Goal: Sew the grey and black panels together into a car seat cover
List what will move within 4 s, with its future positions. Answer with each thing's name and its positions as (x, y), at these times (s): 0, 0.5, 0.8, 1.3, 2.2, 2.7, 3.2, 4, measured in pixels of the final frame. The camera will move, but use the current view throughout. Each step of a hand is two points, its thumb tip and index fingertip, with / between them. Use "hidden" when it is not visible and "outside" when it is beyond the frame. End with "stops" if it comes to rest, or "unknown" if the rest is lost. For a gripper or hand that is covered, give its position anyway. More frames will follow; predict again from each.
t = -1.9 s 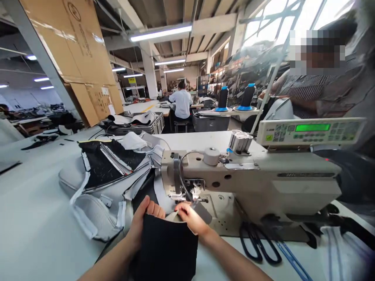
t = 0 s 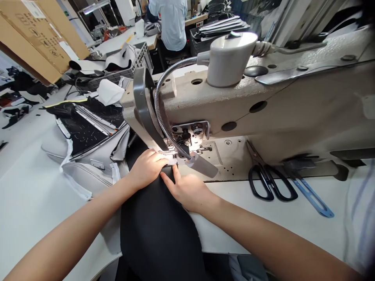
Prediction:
grey and black car seat cover: (123, 164) (118, 167) (117, 165) (114, 171) (102, 169) (67, 233) (85, 210) (90, 198)
left hand: (163, 161)/(165, 164) (165, 162)/(170, 165) (168, 163)/(172, 166) (170, 164)/(171, 163) (17, 172)/(37, 168) outside/(137, 276) (146, 169)/(149, 167) (155, 165)/(166, 162)
right hand: (177, 187)/(162, 172) (175, 185)/(164, 172) (173, 184)/(166, 173) (175, 182)/(168, 172) (132, 170)/(137, 155) (135, 229)/(135, 218) (178, 225)/(165, 203) (180, 210)/(164, 206)

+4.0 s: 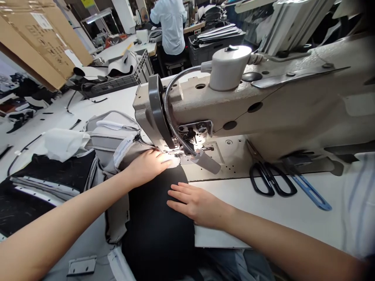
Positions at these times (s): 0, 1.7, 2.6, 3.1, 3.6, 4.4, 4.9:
grey and black car seat cover: (100, 195) (86, 198) (56, 220) (87, 201) (91, 207) (99, 199) (102, 199)
right hand: (185, 207)/(170, 203) (156, 209)/(146, 205) (170, 193)/(170, 197) unknown

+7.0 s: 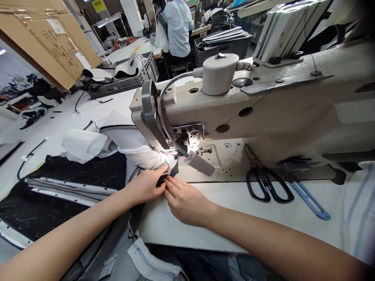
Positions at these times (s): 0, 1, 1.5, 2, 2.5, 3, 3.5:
grey and black car seat cover: (94, 199) (102, 192) (102, 191) (102, 195) (98, 197) (100, 195) (100, 201)
left hand: (161, 183)/(168, 166) (167, 179)/(172, 179) (171, 177)/(178, 174) (167, 175)/(173, 169) (169, 175)/(175, 166) (169, 174)/(175, 164) (165, 172)/(170, 170)
right hand: (168, 203)/(163, 188) (160, 210)/(159, 196) (159, 207)/(162, 200) (160, 202)/(161, 195) (160, 202)/(161, 196) (161, 202)/(163, 197) (163, 195)/(167, 198)

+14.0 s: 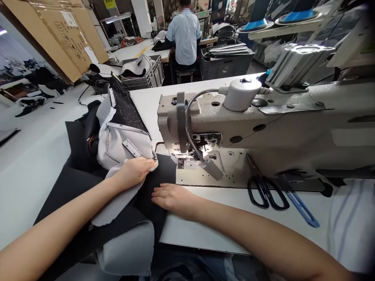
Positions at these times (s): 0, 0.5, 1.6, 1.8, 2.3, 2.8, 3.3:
grey and black car seat cover: (114, 172) (124, 168) (127, 169) (126, 169) (125, 171) (125, 171) (128, 167)
left hand: (147, 168)/(156, 166) (170, 165)/(174, 162) (169, 173)/(177, 171) (171, 173)/(177, 169) (169, 177)/(176, 175) (168, 174)/(176, 171) (172, 171)/(177, 172)
right hand: (161, 203)/(153, 202) (166, 201)/(160, 197) (182, 175)/(176, 167) (182, 173)/(176, 165) unknown

